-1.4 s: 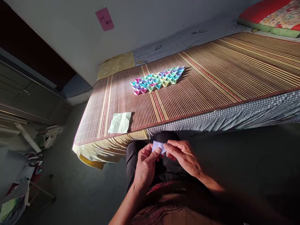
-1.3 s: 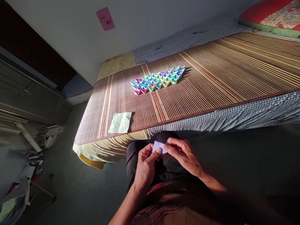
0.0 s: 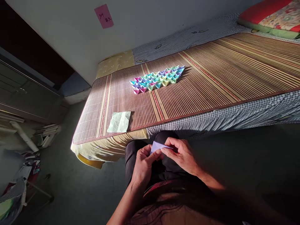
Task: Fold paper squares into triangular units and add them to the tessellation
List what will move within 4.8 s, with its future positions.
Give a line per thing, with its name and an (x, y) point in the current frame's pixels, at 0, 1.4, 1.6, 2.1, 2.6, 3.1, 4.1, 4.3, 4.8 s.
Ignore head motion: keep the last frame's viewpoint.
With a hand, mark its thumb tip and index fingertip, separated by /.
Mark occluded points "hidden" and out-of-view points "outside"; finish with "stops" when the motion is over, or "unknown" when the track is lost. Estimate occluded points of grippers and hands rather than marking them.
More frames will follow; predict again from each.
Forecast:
folded lavender paper: (159, 147) (163, 151) (162, 150) (157, 150) (159, 150) (159, 148) (159, 152) (157, 153) (164, 155)
left hand: (161, 149)/(161, 156) (160, 151)/(161, 152) (160, 150)/(162, 150) (156, 149)/(159, 140) (157, 150)/(160, 141) (156, 152)/(161, 146) (162, 150)/(160, 156) (164, 152)/(160, 159) (165, 151)/(165, 160)
right hand: (161, 148)/(167, 155) (165, 142)/(166, 149) (165, 143)/(166, 150) (161, 146)/(165, 147) (168, 146)/(165, 146) (166, 145)/(164, 146) (162, 146)/(159, 148) (159, 149)/(159, 151) (161, 141)/(162, 151)

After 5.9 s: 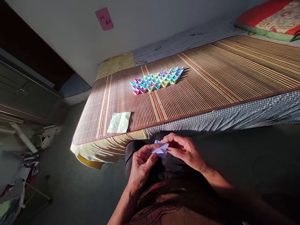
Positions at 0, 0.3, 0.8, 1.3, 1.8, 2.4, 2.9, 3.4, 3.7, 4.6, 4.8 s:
folded lavender paper: (160, 149) (161, 152) (160, 152) (161, 156) (163, 162) (164, 159) (165, 156) (160, 149) (157, 145) (156, 147) (156, 147)
left hand: (157, 153)/(160, 147) (156, 151)/(161, 150) (157, 150)/(158, 145) (160, 150)/(162, 152) (160, 152)/(161, 157) (160, 151)/(158, 158) (161, 152)/(160, 158) (160, 152)/(158, 157) (158, 149)/(158, 152) stops
right hand: (167, 149)/(162, 144) (163, 146)/(164, 150) (162, 146)/(166, 151) (163, 150)/(164, 154) (163, 153)/(165, 157) (161, 148)/(167, 156) (160, 150)/(166, 155) (156, 150)/(162, 153) (159, 147)/(164, 153) (160, 152)/(157, 148) (162, 149)/(159, 152)

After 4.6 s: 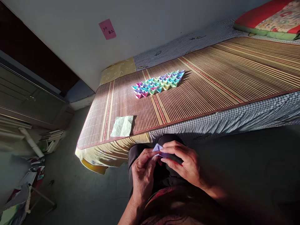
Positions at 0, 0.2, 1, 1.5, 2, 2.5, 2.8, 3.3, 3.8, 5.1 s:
folded lavender paper: (159, 151) (159, 150) (161, 154) (161, 157) (161, 159) (164, 157) (163, 155) (164, 155) (165, 159) (162, 154)
left hand: (157, 156)/(162, 153) (155, 156)/(161, 153) (160, 156)/(160, 154) (160, 155)/(158, 154) (162, 154)/(162, 158) (164, 155)/(163, 155) (162, 152)/(162, 157) (164, 154)/(164, 155) (164, 152)/(164, 157) (160, 152)/(160, 158)
right hand: (164, 156)/(161, 152) (166, 153)/(163, 155) (167, 154)/(167, 157) (167, 157)/(168, 160) (165, 156)/(166, 158) (167, 149)/(176, 162) (167, 150)/(172, 160) (168, 150)/(178, 159) (164, 150)/(176, 159) (162, 154)/(168, 161)

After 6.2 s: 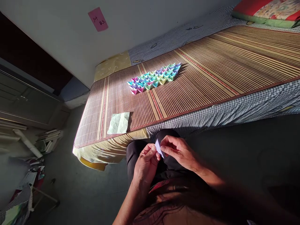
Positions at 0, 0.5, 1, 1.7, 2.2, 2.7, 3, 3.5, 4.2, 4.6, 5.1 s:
folded lavender paper: (159, 148) (161, 148) (157, 147) (160, 150) (166, 152) (160, 149) (159, 149) (159, 149) (159, 149) (160, 150) (160, 153)
left hand: (158, 146)/(156, 150) (158, 146)/(162, 146) (161, 147)/(163, 144) (166, 152)/(160, 138) (166, 156)/(166, 152) (161, 154)/(160, 151) (159, 152)/(160, 153) (160, 149)/(157, 152) (158, 147)/(156, 150) (159, 147)/(158, 145) (159, 148)/(158, 152)
right hand: (159, 147)/(162, 149) (165, 146)/(157, 147) (164, 148)/(154, 144) (161, 143)/(164, 150) (161, 142)/(166, 150) (165, 150)/(160, 147) (162, 149)/(160, 152) (160, 147)/(162, 151) (160, 146)/(162, 149) (162, 148)/(163, 148) (159, 146)/(164, 152)

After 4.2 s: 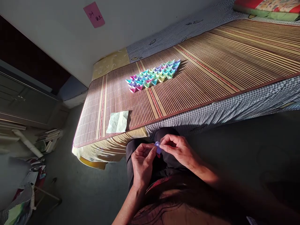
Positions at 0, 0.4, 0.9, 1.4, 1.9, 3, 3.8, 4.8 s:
left hand: (158, 146)/(155, 149) (159, 146)/(157, 144) (158, 147)/(158, 150) (157, 145)/(157, 149) (156, 144)/(157, 141) (155, 145)/(154, 147) (157, 145)/(155, 145) (159, 146)/(159, 156)

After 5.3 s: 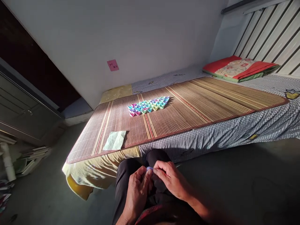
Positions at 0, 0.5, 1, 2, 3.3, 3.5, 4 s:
folded lavender paper: (150, 169) (152, 170) (146, 158) (143, 151) (146, 152) stops
left hand: (152, 168)/(150, 182) (154, 171)/(149, 185) (148, 159)/(146, 168) (145, 149)/(144, 151) (145, 151)/(145, 154) (146, 152)/(145, 153) (147, 153)/(145, 153)
right hand: (152, 167)/(157, 178) (153, 171)/(163, 182) (150, 159)/(156, 168) (146, 146)/(142, 146) (153, 148)/(151, 150) (153, 149)/(151, 150) (152, 150)/(147, 151)

